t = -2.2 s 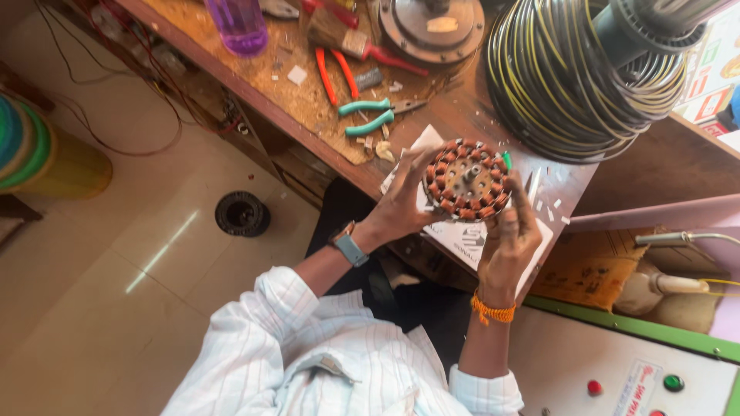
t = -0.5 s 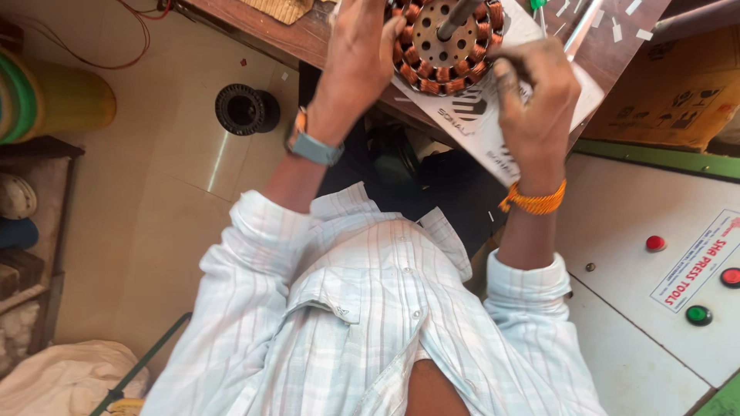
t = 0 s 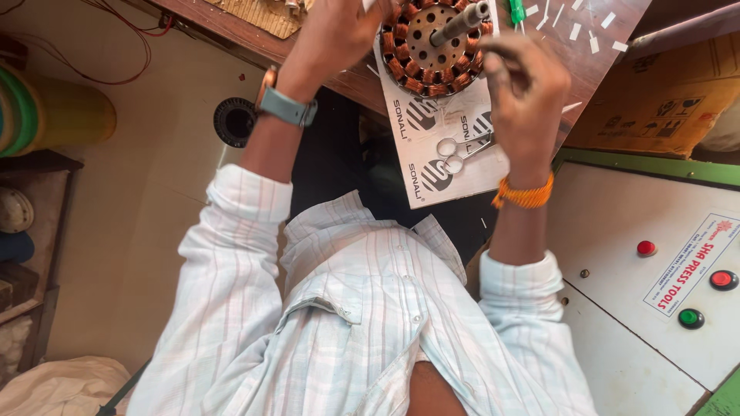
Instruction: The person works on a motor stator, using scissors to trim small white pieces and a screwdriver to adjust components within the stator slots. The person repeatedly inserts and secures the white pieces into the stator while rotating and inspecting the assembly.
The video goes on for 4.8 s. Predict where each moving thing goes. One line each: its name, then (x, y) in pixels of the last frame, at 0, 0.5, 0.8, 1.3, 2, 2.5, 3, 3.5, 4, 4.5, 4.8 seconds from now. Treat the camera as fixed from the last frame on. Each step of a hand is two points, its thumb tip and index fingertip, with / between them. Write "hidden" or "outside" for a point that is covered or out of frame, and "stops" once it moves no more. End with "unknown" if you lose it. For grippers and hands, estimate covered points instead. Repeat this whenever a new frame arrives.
copper-wound motor stator: (436, 42) (432, 43) (433, 37) (430, 43) (449, 49) (462, 40) (442, 31) stops
silver scissors: (480, 144) (480, 144) (480, 144) (480, 144) (562, 152) (611, 246) (460, 196) (465, 194) (595, 191) (444, 112) (429, 122)
left hand: (397, 22)/outside (427, 22)/outside (414, 6)/(404, 1) (392, 162)/(385, 161) (426, 100)/(431, 86) (423, 72)/(433, 60) (429, 235)/(438, 219) (444, 204)/(461, 193) (440, 145)/(429, 102) (396, 128)/(411, 139) (389, 128)/(407, 136)
right hand: (484, 55)/(482, 44) (469, 28)/(475, 30) (541, 46)/(537, 42) (582, 137)/(584, 138) (586, 165)/(592, 150) (628, 264)/(621, 250) (494, 189)/(540, 120) (506, 189)/(509, 173) (608, 176)/(591, 168) (452, 113)/(447, 96) (439, 125)/(429, 111)

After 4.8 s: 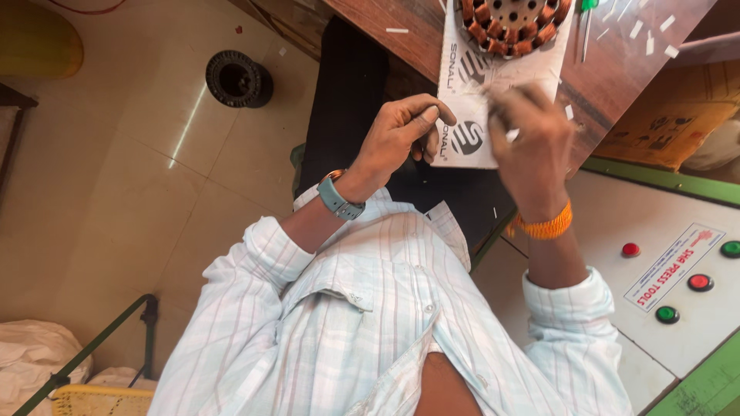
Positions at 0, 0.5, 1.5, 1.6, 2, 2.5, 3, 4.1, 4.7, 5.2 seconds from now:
silver scissors: (499, 110) (560, 127) (530, 136) (537, 142) (519, 108) (480, 106) (465, 92) (597, 127) (525, 109) (617, 137)
left hand: (438, 112)/(453, 123) (424, 84)/(430, 72) (445, 101)/(459, 77) (429, 86)/(441, 58) (453, 82)/(450, 103) (438, 75)/(448, 99) (441, 76)/(450, 101) (482, 81)/(478, 76) (469, 97)/(463, 97) (459, 88)/(479, 60)
right hand: (493, 116)/(487, 100) (542, 123)/(546, 114) (519, 127)/(519, 114) (529, 130)/(530, 116) (507, 107)/(512, 88) (481, 108)/(481, 94) (470, 94)/(467, 82) (568, 132)/(574, 116) (513, 106)/(512, 96) (597, 122)/(605, 116)

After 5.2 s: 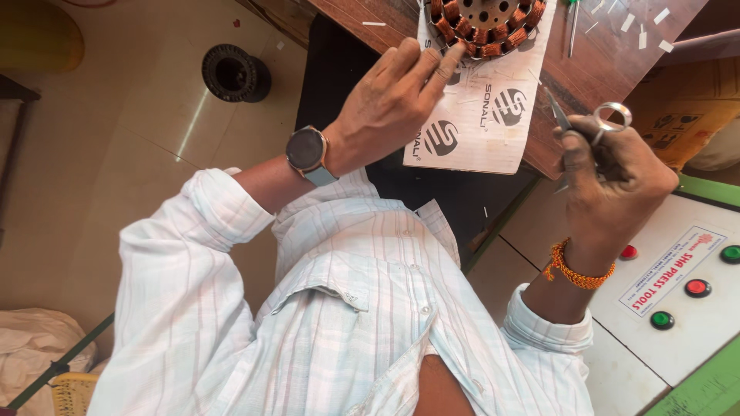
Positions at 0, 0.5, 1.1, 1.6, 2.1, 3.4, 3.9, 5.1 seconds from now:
copper-wound motor stator: (484, 14) (484, 14) (484, 14) (484, 14) (484, 14) (484, 14) (484, 14) outside
silver scissors: (580, 144) (504, 99) (502, 103) (485, 96) (566, 121) (497, 109) (475, 110) outside
left hand: (429, 85)/(446, 55) (434, 76)/(440, 99) (420, 82)/(429, 101) (418, 82)/(428, 101) (410, 66)/(435, 32) (425, 81)/(430, 101) (426, 85)/(435, 99) outside
right hand: (567, 124)/(577, 116) (505, 102)/(510, 88) (485, 104)/(493, 92) (471, 100)/(471, 93) (549, 116)/(554, 107) (473, 99)/(474, 95) (455, 107)/(457, 93) (510, 47)/outside

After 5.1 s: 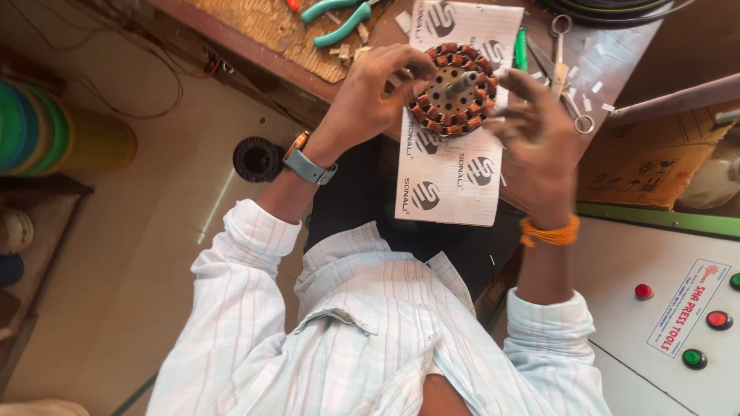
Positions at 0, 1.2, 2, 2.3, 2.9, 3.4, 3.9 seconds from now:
copper-wound motor stator: (451, 91) (477, 80) (482, 95) (533, 61) (707, 35) stops
white SONALI cardboard sheet: (456, 121) (489, 123) (514, 134) (578, 74) outside stops
left hand: (422, 88)/(428, 73) outside (457, 3)/outside (452, 5)/outside outside outside (472, 144)/(572, 71)
right hand: (489, 122)/(508, 78) (499, 244)/(480, 224) (529, 213)/(557, 197) (660, 135)/(675, 121) (726, 150)/(731, 148) (617, 147)/(615, 144) (593, 206)/(586, 202)

